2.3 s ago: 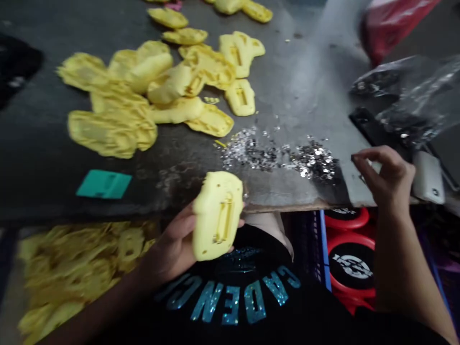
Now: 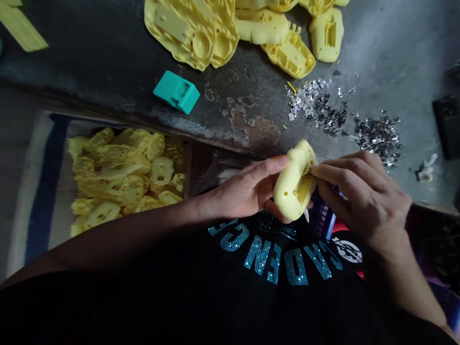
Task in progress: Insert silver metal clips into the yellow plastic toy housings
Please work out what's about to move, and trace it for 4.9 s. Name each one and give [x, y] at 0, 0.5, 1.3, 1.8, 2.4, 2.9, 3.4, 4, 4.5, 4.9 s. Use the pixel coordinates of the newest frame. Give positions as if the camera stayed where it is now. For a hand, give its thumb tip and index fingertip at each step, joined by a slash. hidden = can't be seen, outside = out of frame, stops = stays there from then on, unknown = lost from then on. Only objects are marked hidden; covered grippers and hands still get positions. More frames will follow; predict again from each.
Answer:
yellow plastic toy housing: [295, 180] [291, 182] [276, 187] [177, 175] [121, 163] hidden hidden hidden hidden hidden
yellow plastic toy housing: [179, 29] [179, 29] [179, 29] [179, 29] [183, 37] [123, 70] [248, 152] [281, 173] [284, 176] [289, 179]
left hand: [290, 155]/[315, 168] [282, 157]/[315, 163] [267, 214]/[281, 159] [158, 208]/[200, 158] [134, 181]/[47, 141] [166, 168]/[160, 107] [238, 133]/[266, 119] [288, 142]/[294, 152] [283, 145]/[300, 157] [292, 149]/[305, 166]
right hand: [316, 180]/[306, 174] [318, 185]/[308, 174] [282, 174]/[287, 142] [192, 155]/[154, 105] [228, 65]/[212, 61] [238, 114]/[239, 122] [298, 192]/[295, 184] [358, 152]/[358, 151] [346, 169]/[345, 162] [344, 165]/[342, 163]

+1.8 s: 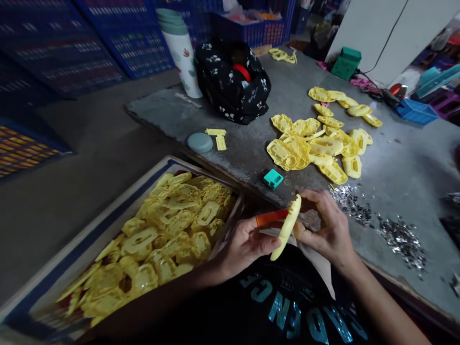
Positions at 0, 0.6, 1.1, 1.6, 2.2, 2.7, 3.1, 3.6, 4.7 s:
yellow plastic toy housing: [287, 227] [222, 205] hidden hidden hidden hidden hidden hidden hidden
yellow plastic toy housing: [282, 155] [283, 155] [289, 184] [315, 223] [325, 243] [328, 246] [332, 250] [343, 262] [344, 266]
small silver metal clip: hidden hidden hidden hidden hidden [374, 249] [371, 245] [361, 249] [362, 253]
left hand: [285, 244]/[291, 220] [223, 219]/[199, 185] [272, 220]/[278, 189] [325, 215]/[329, 207] [339, 222]/[335, 229] [334, 223]/[341, 234] [340, 227]/[345, 243] [351, 236]/[353, 250] [354, 239]/[358, 255]
right hand: [292, 217]/[296, 196] [299, 168]/[291, 165] [327, 207]/[318, 206] [343, 264]/[340, 256] [387, 243]/[387, 242] [378, 256]/[376, 249] [377, 251]/[374, 250] [363, 259]/[363, 253] [364, 267]/[365, 253]

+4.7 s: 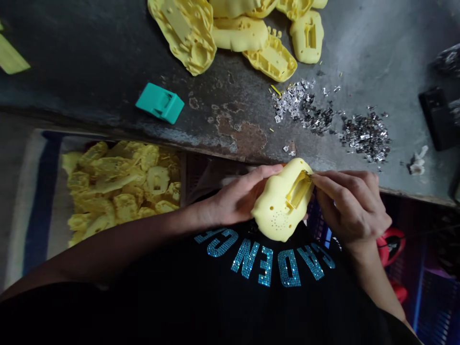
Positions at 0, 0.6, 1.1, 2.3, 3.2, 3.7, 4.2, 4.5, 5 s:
yellow plastic toy housing: [283, 199] [283, 203] [288, 198] [268, 201] [269, 158] [282, 182] [286, 189] stops
small silver metal clip: hidden hidden hidden hidden [319, 138] [299, 173] [299, 181] [300, 182] [305, 173]
left hand: [292, 164]/[308, 177] [292, 167]/[308, 172] [295, 176]/[301, 163] unknown
right hand: [314, 188]/[308, 176] [314, 183]/[308, 177] [306, 186]/[305, 169] [286, 185]/[281, 182] [318, 143]/[318, 144] [303, 182]/[294, 181] [306, 189]/[293, 188] [313, 187]/[305, 186] [313, 184]/[301, 181]

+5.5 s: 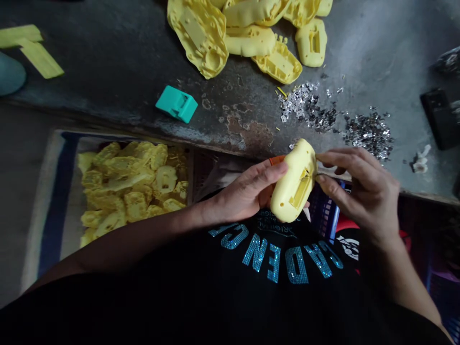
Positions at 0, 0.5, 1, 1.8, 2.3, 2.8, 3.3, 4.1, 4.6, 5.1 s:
yellow plastic toy housing: [293, 180] [300, 182] [297, 183] [277, 179] [289, 189] [287, 187] [286, 185] [279, 187] [217, 175] hidden
yellow plastic toy housing: [249, 42] [249, 42] [249, 42] [249, 42] [249, 42] [249, 42] [249, 42] [249, 42] [249, 42] [278, 55]
small silver metal clip: [316, 172] hidden hidden [298, 164] [299, 176] [298, 173] [296, 174] hidden hidden hidden
left hand: [290, 161]/[308, 163] [299, 204]/[304, 161] [291, 196]/[296, 175] [271, 153]/[296, 165] [283, 160]/[307, 176] [283, 161]/[308, 170] [281, 157]/[311, 170] [280, 187]/[291, 176] [202, 172]/[216, 171] [170, 186]/[169, 177]
right hand: [315, 177]/[311, 161] [299, 180]/[308, 150] [307, 177]/[318, 145] [304, 164]/[302, 167] [306, 171]/[311, 166] [306, 166]/[315, 163] [308, 182]/[296, 174] [286, 179]/[291, 147] [260, 124]/[259, 105] [296, 65]/[305, 61]

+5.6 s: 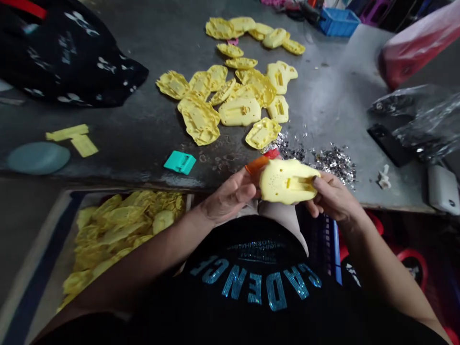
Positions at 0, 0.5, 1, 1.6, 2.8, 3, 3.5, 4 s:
yellow plastic toy housing: [289, 182] [273, 227] [258, 204] [272, 213] [276, 224] [276, 224] [273, 226] [271, 229]
small silver metal clip: hidden hidden [322, 180] [298, 194] [296, 202] [296, 200] [289, 201] [289, 203]
left hand: [258, 180]/[278, 163] [280, 205]/[292, 221] [260, 182]/[280, 193] [273, 188]/[294, 199] [278, 192]/[301, 199] stops
right hand: [311, 176]/[298, 190] [282, 238]/[283, 230] [322, 179]/[323, 178] [301, 202]/[300, 199] [304, 207]/[294, 203] [305, 206]/[293, 201] [301, 208]/[286, 199] [302, 207]/[286, 202]

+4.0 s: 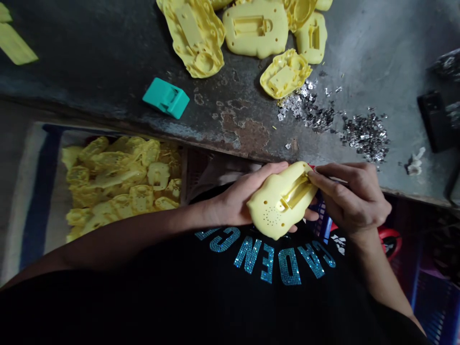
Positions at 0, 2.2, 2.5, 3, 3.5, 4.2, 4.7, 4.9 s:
yellow plastic toy housing: [282, 200] [261, 192] [232, 147] [272, 177] [285, 186] [281, 186] [286, 186] [285, 184]
small silver metal clip: hidden hidden hidden [291, 162] [297, 172] [291, 172] hidden hidden
left hand: [294, 161]/[318, 175] [250, 219]/[254, 128] [217, 154]/[230, 113] [263, 149]/[299, 152] [283, 167]/[302, 160] [271, 160]/[304, 167] [282, 180]/[293, 170] [285, 185]/[290, 183]
right hand: [320, 181]/[309, 173] [267, 178]/[268, 175] [292, 146]/[295, 153] [294, 162]/[301, 168] [298, 172]/[304, 183] [303, 183]/[288, 173] [291, 183]/[295, 154] [294, 180]/[304, 152]

